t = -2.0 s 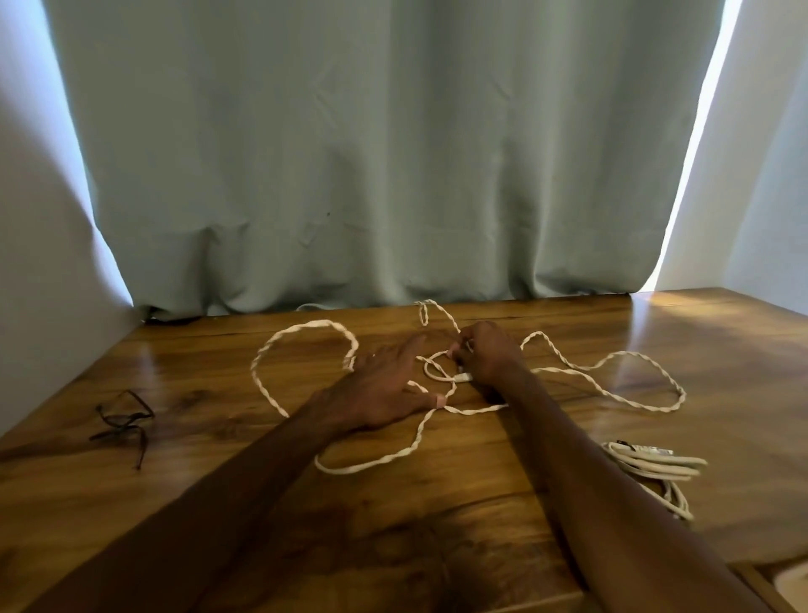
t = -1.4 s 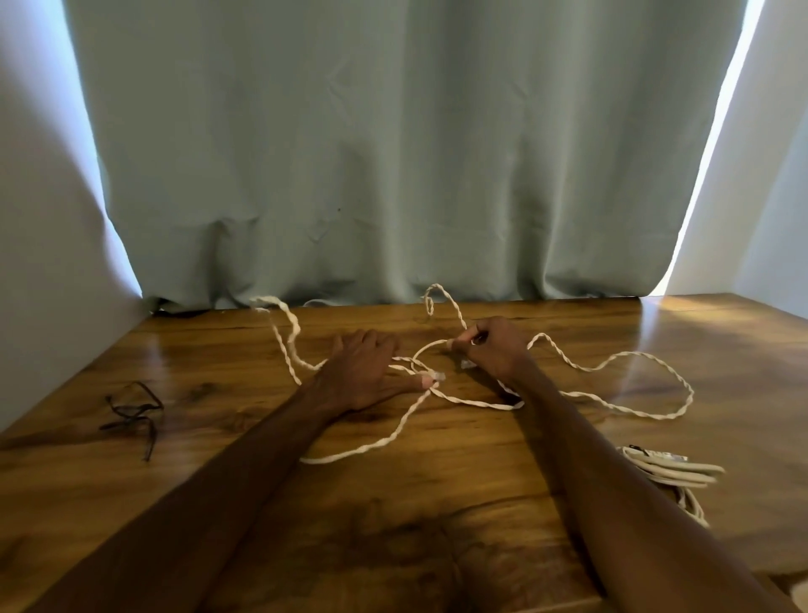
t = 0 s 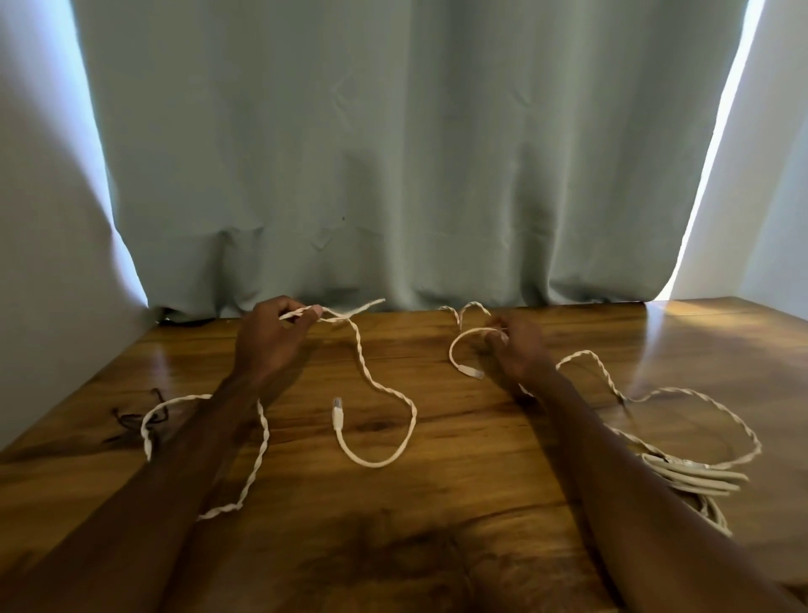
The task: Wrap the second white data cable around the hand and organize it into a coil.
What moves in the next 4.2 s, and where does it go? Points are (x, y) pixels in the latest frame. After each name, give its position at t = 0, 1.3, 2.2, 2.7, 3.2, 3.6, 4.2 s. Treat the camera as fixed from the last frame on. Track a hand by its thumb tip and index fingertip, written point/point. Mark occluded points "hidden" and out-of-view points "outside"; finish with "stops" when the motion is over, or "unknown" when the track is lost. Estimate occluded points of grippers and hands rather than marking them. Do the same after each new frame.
white twisted data cable: (309, 313) (337, 322) (356, 341) (351, 380) (327, 404) (331, 411) (330, 420)
white twisted data cable: (600, 377) (583, 356) (544, 366) stops
left hand: (320, 305)/(312, 316) (347, 316)/(342, 320) (365, 339)/(365, 331) (346, 297)/(316, 267) (338, 293)/(358, 326) (318, 284)/(327, 283) (339, 318)/(358, 279)
right hand: (484, 334)/(486, 330) (532, 352)/(542, 334) (452, 334)/(445, 327) (426, 286)/(427, 267) (392, 277)/(377, 278) (371, 294)/(358, 297) (343, 339)/(340, 342)

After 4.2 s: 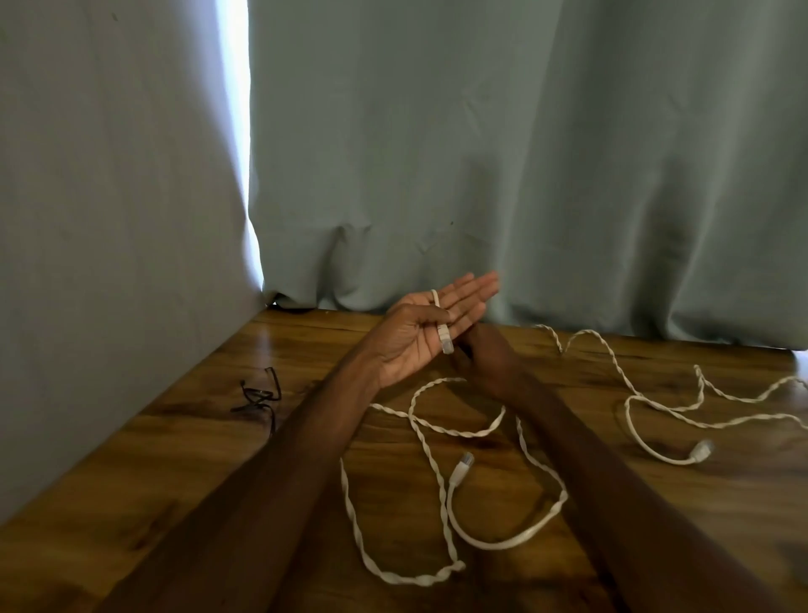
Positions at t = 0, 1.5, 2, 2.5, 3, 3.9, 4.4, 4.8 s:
white twisted data cable: (429, 427) (443, 443) (468, 405) (454, 418) (470, 401) (498, 361) (489, 331) (456, 354)
left hand: (457, 324)/(476, 287) (430, 333)/(442, 336) (460, 313)/(456, 337) (437, 308)/(449, 308) (407, 309)/(408, 308) (459, 319)/(458, 362) (450, 309)/(428, 336) (459, 300)/(453, 321)
right hand: (447, 346)/(443, 348) (450, 329)/(444, 348) (466, 308)/(452, 310) (424, 377)/(413, 375) (413, 363)/(405, 371) (477, 333)/(471, 326) (484, 312)/(472, 319) (460, 327)/(456, 350)

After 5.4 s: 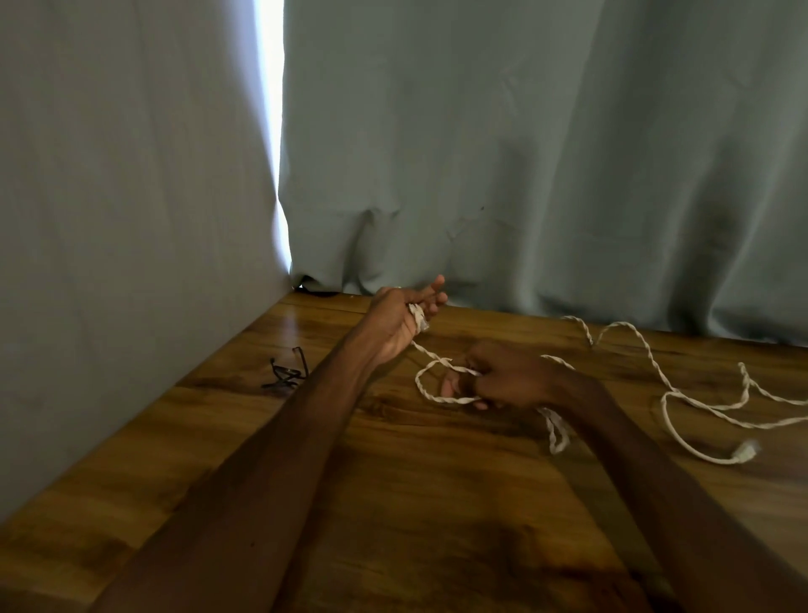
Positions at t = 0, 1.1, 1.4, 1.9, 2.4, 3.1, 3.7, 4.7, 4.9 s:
white twisted data cable: (436, 359) (477, 350) (481, 324) (483, 315) (497, 307) (478, 325) (489, 311) (518, 344) (544, 353)
left hand: (426, 303)/(443, 292) (504, 331)/(486, 349) (445, 290)/(441, 307) (435, 278)/(441, 293) (467, 288)/(466, 307) (474, 294)/(465, 310) (445, 278)/(448, 298) (532, 316)/(519, 374) (564, 321)/(546, 384)
right hand: (455, 380)/(449, 397) (496, 339)/(502, 346) (499, 348)/(501, 340) (521, 406)/(521, 388) (518, 327)/(498, 333) (490, 340)/(474, 338) (499, 351)/(484, 339) (576, 265)/(563, 264) (585, 266)/(572, 268)

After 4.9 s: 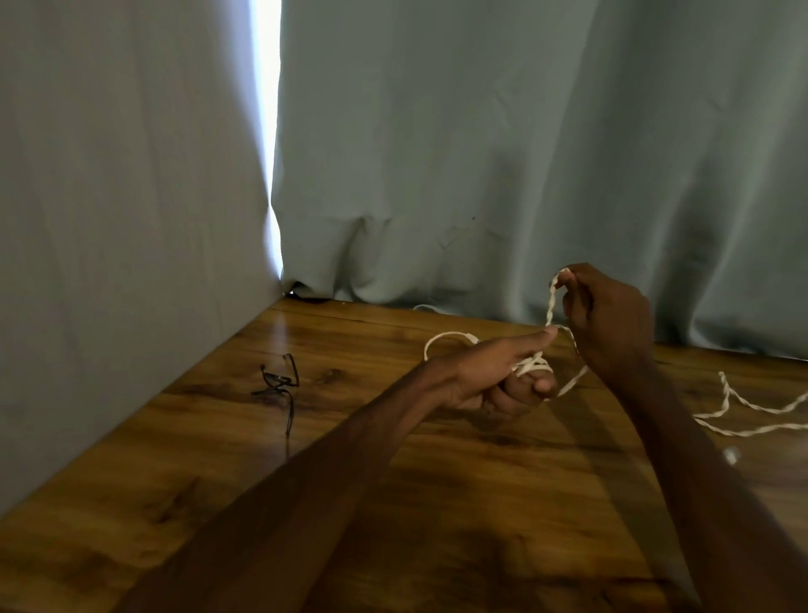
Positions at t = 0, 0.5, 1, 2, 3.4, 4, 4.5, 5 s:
white twisted data cable: (533, 361) (505, 345) (456, 338) (488, 329) (478, 326) (460, 343) (432, 341) (443, 348)
left hand: (552, 331)/(535, 392) (522, 305)/(532, 333) (468, 296)/(485, 287) (506, 332)/(499, 335) (475, 328)/(465, 366) (479, 281)/(516, 317) (415, 277)/(421, 296) (439, 284)/(454, 305)
right hand: (573, 278)/(561, 279) (539, 339)/(535, 352) (502, 383)/(485, 387) (509, 342)/(501, 334) (500, 320)/(494, 323) (459, 359)/(455, 374) (436, 364)/(420, 381) (448, 365)/(441, 393)

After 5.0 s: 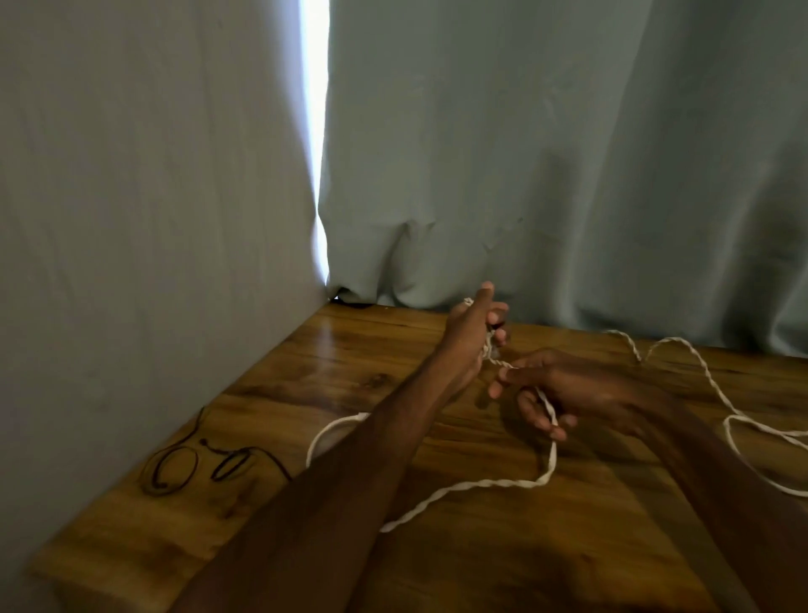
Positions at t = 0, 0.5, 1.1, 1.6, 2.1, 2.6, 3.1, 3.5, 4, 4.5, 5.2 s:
white twisted data cable: (492, 354) (491, 351) (499, 344) (502, 344) (514, 346) (509, 322) (507, 329) (540, 317) (546, 332) (509, 336) (484, 316)
left hand: (487, 287)/(503, 310) (486, 292)/(509, 315) (504, 290)/(521, 307) (502, 291)/(518, 312) (521, 296)/(533, 311) (533, 302)/(526, 343) (518, 301)/(499, 344) (520, 299)/(523, 367) (563, 302)/(562, 364) (534, 298)/(559, 309) (504, 311)/(484, 340)
right hand: (499, 371)/(493, 400) (515, 372)/(500, 395) (511, 384)/(516, 413) (565, 368)/(568, 402) (519, 392)/(540, 428) (533, 372)/(537, 388) (541, 367)/(532, 375) (547, 316)/(537, 334) (605, 276)/(585, 305) (508, 373)/(495, 387) (531, 360)/(523, 354)

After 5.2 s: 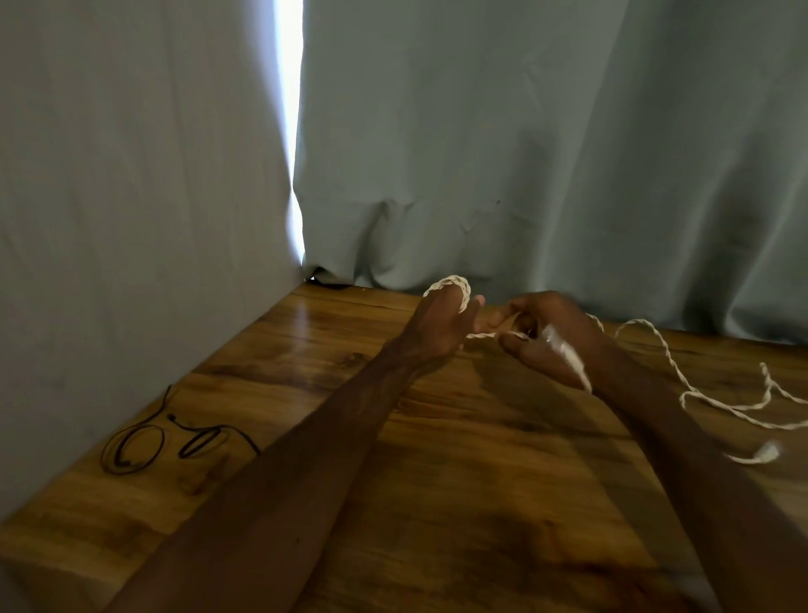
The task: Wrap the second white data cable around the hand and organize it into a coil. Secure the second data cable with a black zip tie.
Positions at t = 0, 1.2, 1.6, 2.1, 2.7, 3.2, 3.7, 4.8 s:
white twisted data cable: (460, 296) (499, 320) (473, 297) (528, 324) (453, 315) (489, 336) (486, 317) (221, 324)
left hand: (479, 291)/(459, 320) (511, 275)/(518, 293) (499, 308)/(491, 326) (556, 340)/(543, 369) (471, 272)/(478, 293) (520, 268)/(523, 343) (500, 255)/(476, 323) (243, 241)/(262, 329)
right hand: (504, 339)/(496, 333) (503, 359)/(493, 334) (544, 298)/(524, 303) (569, 272)/(556, 287) (467, 355)/(473, 371) (494, 333)/(506, 312) (483, 307)/(467, 304) (231, 268)/(204, 305)

